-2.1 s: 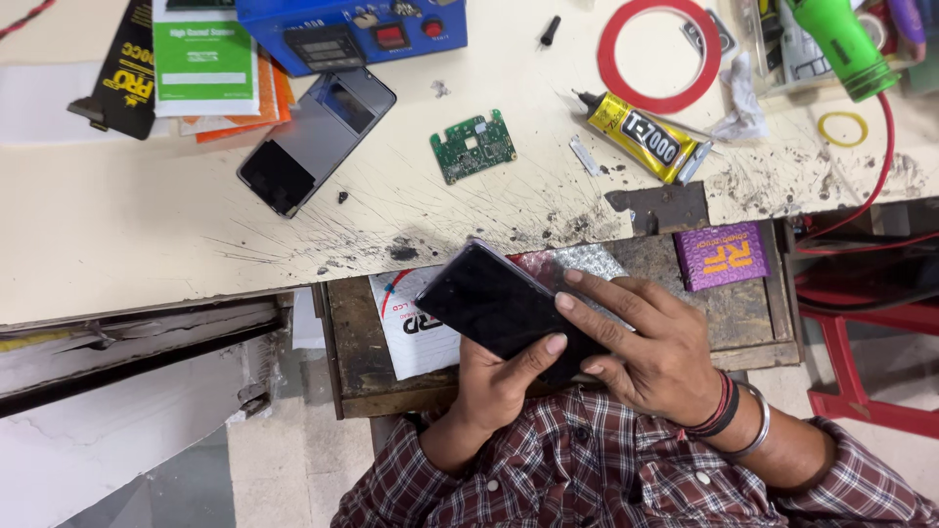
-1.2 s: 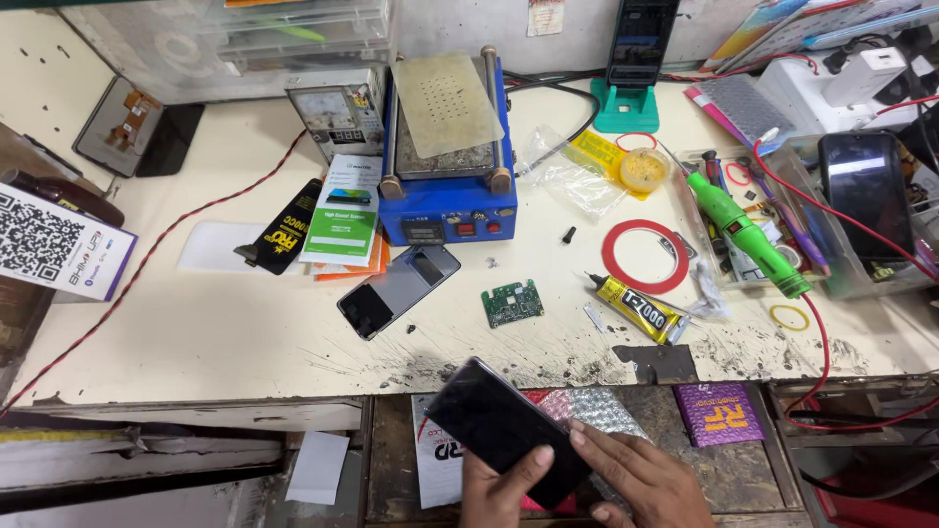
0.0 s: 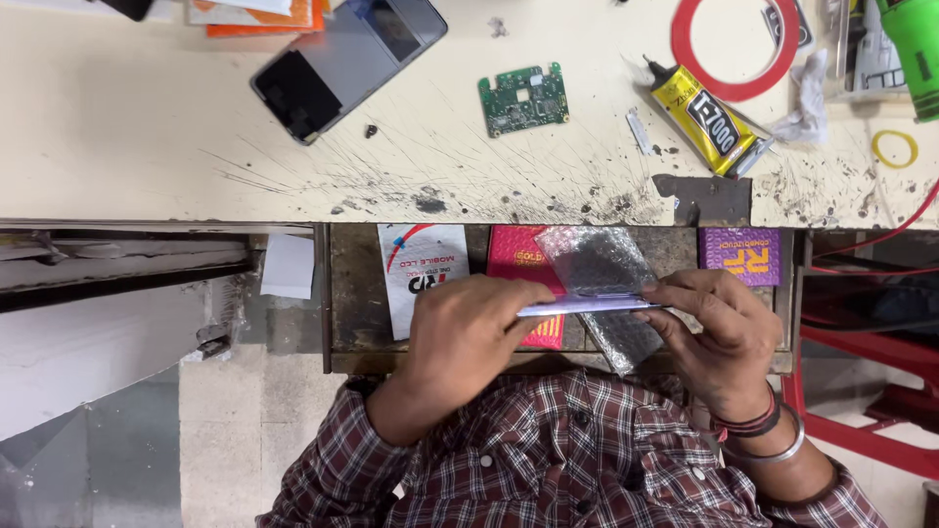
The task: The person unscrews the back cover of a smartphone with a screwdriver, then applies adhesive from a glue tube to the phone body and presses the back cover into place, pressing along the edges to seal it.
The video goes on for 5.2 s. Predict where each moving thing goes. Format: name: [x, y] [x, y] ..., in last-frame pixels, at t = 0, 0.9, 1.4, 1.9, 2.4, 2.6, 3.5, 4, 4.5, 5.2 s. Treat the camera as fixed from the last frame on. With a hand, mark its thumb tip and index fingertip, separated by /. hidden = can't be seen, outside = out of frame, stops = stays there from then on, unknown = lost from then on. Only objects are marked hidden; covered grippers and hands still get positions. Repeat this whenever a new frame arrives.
purple smartphone with black screen: [572, 304] [577, 285] [564, 285] [565, 283] [565, 282] [565, 282] [565, 282] [566, 282] [562, 277] [602, 305]
left hand: [543, 315]/[542, 301] [528, 293]/[530, 273] [538, 292]/[534, 274] [544, 292]/[535, 274] [547, 294]/[536, 273] [546, 293]/[535, 272] [549, 292]/[534, 272] [548, 292]/[534, 271] [538, 288]/[530, 261] [592, 326]/[586, 299]
right hand: [638, 310]/[653, 287] [649, 316]/[659, 308] [593, 324]/[581, 296] [593, 329]/[582, 295] [584, 334]/[578, 293] [584, 335]/[578, 293] [587, 331]/[580, 295] [589, 334]/[579, 298] [575, 335]/[563, 290] [623, 312]/[642, 287]

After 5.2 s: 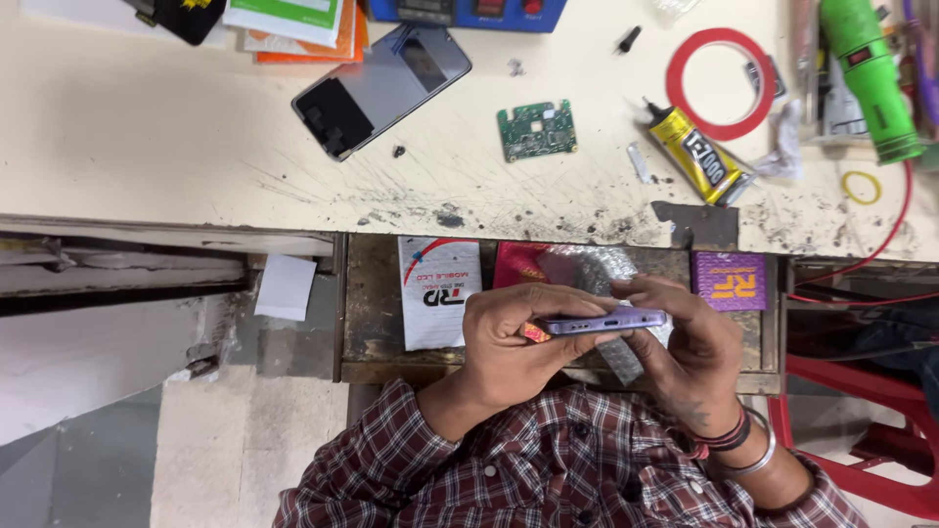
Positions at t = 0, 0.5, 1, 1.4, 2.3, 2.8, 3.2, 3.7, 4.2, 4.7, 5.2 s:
purple smartphone with black screen: [605, 320] [603, 311] [599, 308] [601, 307] [550, 316] [491, 302] [475, 288] [482, 276] [467, 293] [482, 297] [489, 300]
left hand: [596, 337]/[592, 311] [606, 326]/[602, 302] [601, 321]/[598, 299] [601, 319]/[600, 297] [561, 330]/[556, 295] [499, 318]/[497, 304] [468, 275]/[462, 249] [478, 271]/[471, 243] [477, 291]/[468, 257] [488, 308]/[480, 271] [486, 312]/[483, 280]
right hand: [623, 328]/[641, 304] [640, 340]/[657, 320] [633, 338]/[647, 318] [635, 347]/[646, 317] [593, 346]/[603, 323] [625, 316]/[621, 307] [569, 342]/[570, 318] [563, 327]/[561, 312] [603, 312]/[600, 304] [590, 326]/[590, 326] [601, 330]/[599, 328]

